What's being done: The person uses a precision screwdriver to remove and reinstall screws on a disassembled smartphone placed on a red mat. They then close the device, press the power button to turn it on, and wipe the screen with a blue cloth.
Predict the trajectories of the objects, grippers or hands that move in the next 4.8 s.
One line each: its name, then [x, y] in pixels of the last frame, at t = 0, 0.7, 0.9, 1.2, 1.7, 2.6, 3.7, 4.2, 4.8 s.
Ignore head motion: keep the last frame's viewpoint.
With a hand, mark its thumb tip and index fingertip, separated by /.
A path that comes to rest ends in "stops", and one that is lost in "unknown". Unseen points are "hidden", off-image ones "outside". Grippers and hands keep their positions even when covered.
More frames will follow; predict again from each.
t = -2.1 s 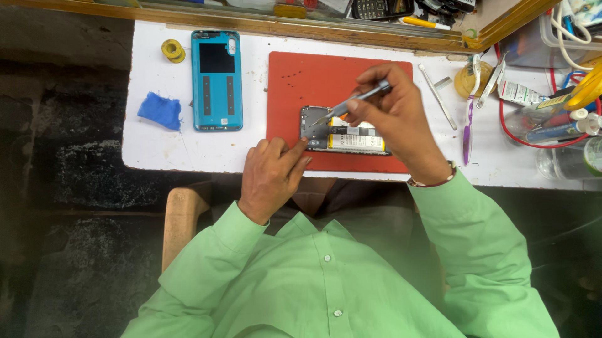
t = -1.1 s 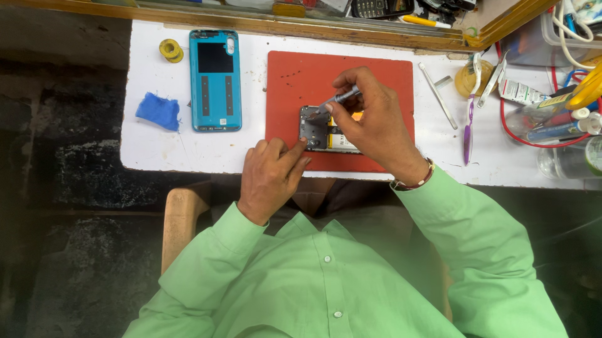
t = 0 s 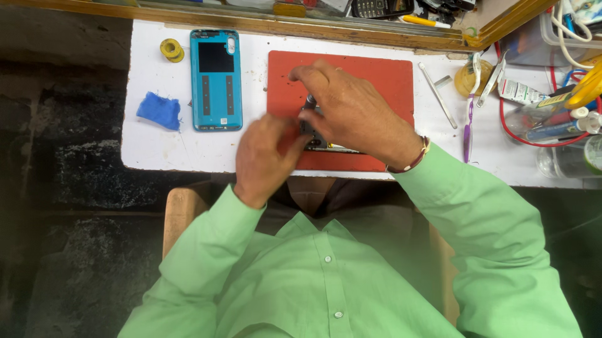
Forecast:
gray precision screwdriver: [309, 103] [309, 107] [311, 100] [312, 101] [382, 92] [384, 121] [362, 126] [370, 118] [351, 114]
left hand: [308, 139]/[294, 126] [242, 75]/[209, 50] [289, 124]/[279, 104] [312, 151]/[305, 130] [281, 93]/[278, 86] [295, 112]/[290, 110] [311, 124]/[300, 121] [305, 123]/[301, 116] [302, 130]/[297, 124]
right hand: [304, 115]/[297, 80] [312, 117]/[299, 84] [310, 109]/[297, 84] [305, 107]/[302, 84] [375, 92]/[401, 59] [384, 124]/[408, 101] [358, 134]/[383, 114] [365, 122]/[387, 98] [345, 122]/[349, 97]

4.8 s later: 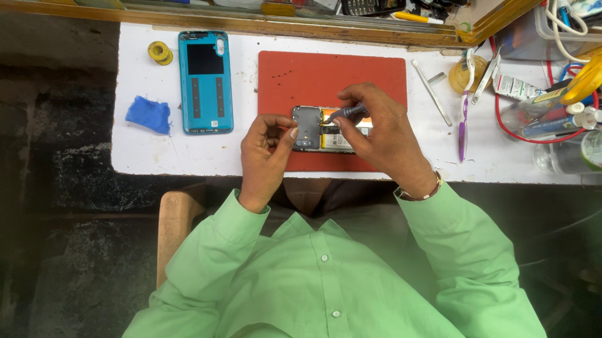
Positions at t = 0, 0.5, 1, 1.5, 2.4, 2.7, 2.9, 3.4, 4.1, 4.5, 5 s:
gray precision screwdriver: [344, 114] [330, 107] [327, 104] [329, 106] [331, 103] [332, 106] [331, 107] [321, 109] [379, 102] [376, 103] [375, 104]
left hand: [296, 130]/[291, 124] [296, 130]/[290, 123] [322, 124]/[314, 89] [301, 95]/[282, 61] [290, 128]/[285, 115] [291, 128]/[285, 115] [282, 120]/[281, 109] [295, 94]/[292, 92] [307, 112]/[298, 108] [317, 116]/[307, 109] [315, 114]/[304, 107]
right hand: [338, 121]/[342, 96] [318, 116]/[327, 76] [326, 115]/[337, 87] [344, 110]/[338, 89] [323, 114]/[337, 73] [325, 113]/[335, 78] [322, 114]/[334, 76] [316, 121]/[318, 87] [371, 108]/[426, 74] [365, 110]/[424, 83] [363, 113]/[425, 88]

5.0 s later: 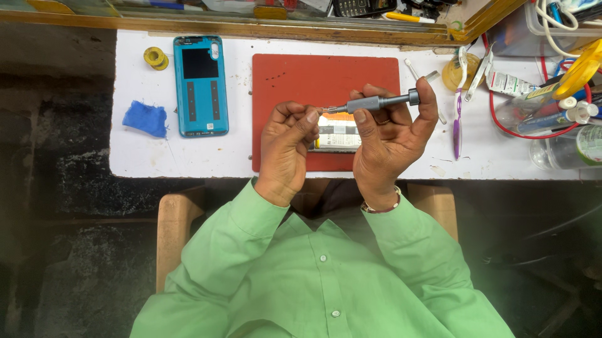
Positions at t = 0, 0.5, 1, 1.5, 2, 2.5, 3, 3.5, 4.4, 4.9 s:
gray precision screwdriver: [369, 103] [370, 103] [346, 87] [337, 91] [334, 92] [328, 92] [322, 94] [322, 96] [322, 92] [323, 90]
left hand: [311, 115]/[300, 108] [314, 115]/[303, 108] [293, 136]/[289, 124] [297, 142]/[296, 127] [298, 142]/[297, 127] [298, 142]/[297, 127] [311, 146]/[308, 102] [312, 142]/[313, 107] [311, 138]/[305, 104] [311, 140]/[304, 106]
right hand: [358, 112]/[418, 87] [358, 112]/[420, 87] [338, 98]/[372, 53] [329, 104]/[349, 64] [327, 104]/[345, 63] [327, 102]/[332, 61] [329, 104]/[322, 64] [333, 101]/[322, 66] [318, 98]/[318, 59] [324, 97]/[326, 57]

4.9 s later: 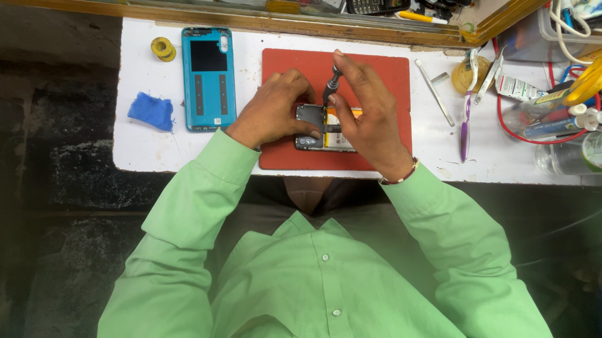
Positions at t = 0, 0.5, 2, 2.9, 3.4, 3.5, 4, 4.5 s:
gray precision screwdriver: [331, 87] [462, 76] [465, 117] [465, 123] [457, 126] [455, 127] [433, 133] [385, 126]
left hand: [315, 137]/[310, 103] [329, 142]/[330, 105] [308, 158]/[298, 102] [308, 156]/[300, 100] [272, 87]/[267, 77] [275, 84]/[269, 81] [283, 77]/[274, 77] [319, 136]/[306, 128]
right hand: [331, 95]/[337, 54] [456, 84]/[524, 57] [459, 123]/[528, 106] [457, 125]/[527, 113] [448, 129]/[516, 114] [447, 130]/[515, 115] [429, 139]/[489, 117] [382, 136]/[441, 112]

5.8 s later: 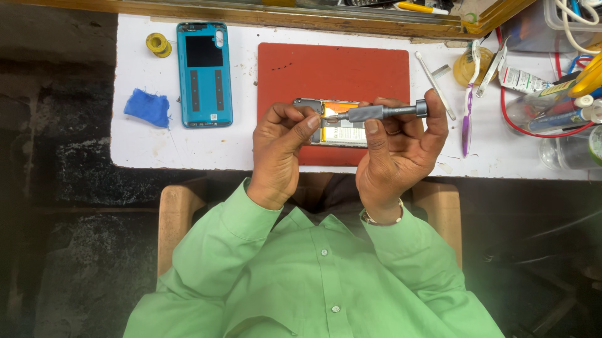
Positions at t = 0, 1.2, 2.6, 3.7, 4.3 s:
gray precision screwdriver: [372, 114] [338, 130] [316, 127] [352, 124] [371, 109]
left hand: [312, 121]/[297, 118] [265, 122]/[261, 120] [265, 122]/[261, 120] [281, 60]/[274, 62] [313, 126]/[305, 117]
right hand: [369, 123]/[428, 100] [335, 142]/[357, 111] [310, 140]/[315, 106] [335, 133]/[378, 104] [363, 117]/[419, 86]

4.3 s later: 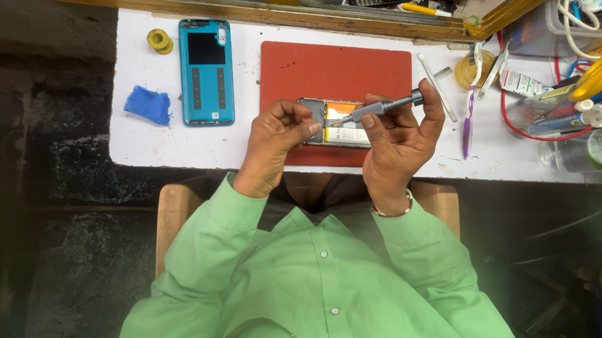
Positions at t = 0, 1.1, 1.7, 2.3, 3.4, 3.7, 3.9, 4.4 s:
gray precision screwdriver: [373, 110] [372, 111] [357, 103] [329, 111] [321, 109] stops
left hand: [314, 126]/[306, 117] [313, 115]/[304, 113] [279, 108]/[274, 107] [268, 115]/[261, 114] stops
right hand: [365, 117]/[421, 88] [363, 118]/[424, 104] [347, 113]/[399, 84] [323, 120]/[343, 86] [312, 121]/[325, 87] [310, 124]/[322, 84] stops

